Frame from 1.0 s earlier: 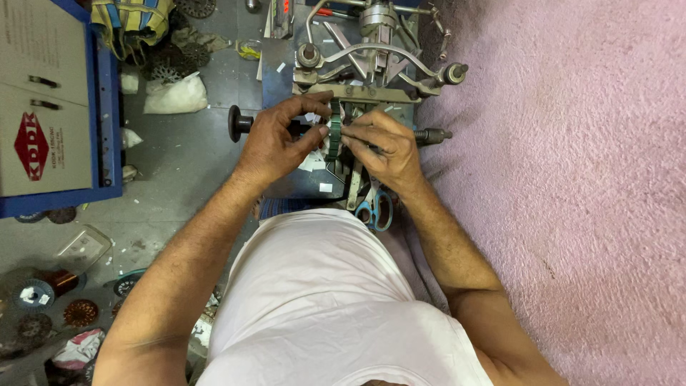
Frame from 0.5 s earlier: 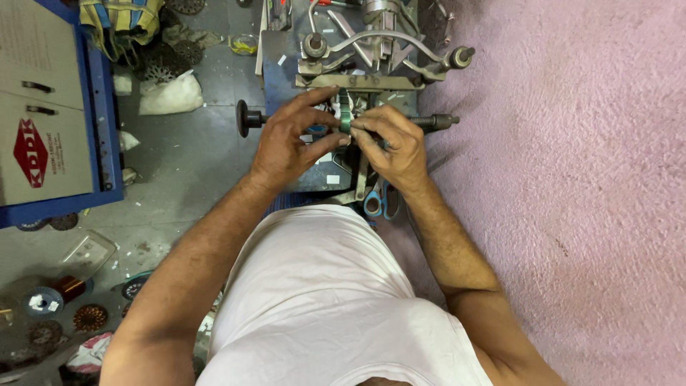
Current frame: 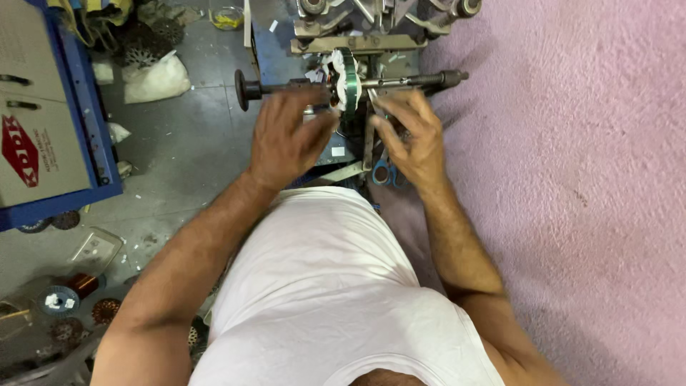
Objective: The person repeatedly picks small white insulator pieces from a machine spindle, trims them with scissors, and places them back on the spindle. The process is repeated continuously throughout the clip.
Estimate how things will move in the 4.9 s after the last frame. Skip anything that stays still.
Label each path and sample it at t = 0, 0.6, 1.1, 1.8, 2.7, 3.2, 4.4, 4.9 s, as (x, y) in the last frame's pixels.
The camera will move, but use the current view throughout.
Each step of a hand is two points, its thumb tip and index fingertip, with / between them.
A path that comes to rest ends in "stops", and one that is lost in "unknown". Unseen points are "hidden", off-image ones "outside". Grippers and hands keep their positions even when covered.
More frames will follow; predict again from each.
blue-handled scissors: (385, 159) (393, 141) (392, 139) (408, 175) (226, 169) (214, 167) (391, 152) (384, 109)
small white insulator piece: (338, 151) (338, 151) (342, 149) (312, 168) (141, 142) (121, 143) (296, 149) (337, 143)
left hand: (332, 125)/(330, 114) (329, 165)/(328, 158) (340, 153)/(339, 147) (316, 169)/(315, 160) (173, 136)/(171, 121) (158, 137)/(155, 124) (292, 144)/(293, 137) (329, 143)/(330, 136)
right hand: (375, 122)/(378, 102) (385, 169)/(398, 149) (384, 169)/(400, 142) (400, 207)/(411, 171) (238, 220)/(222, 146) (228, 219)/(211, 146) (368, 170)/(398, 125) (361, 152)/(361, 134)

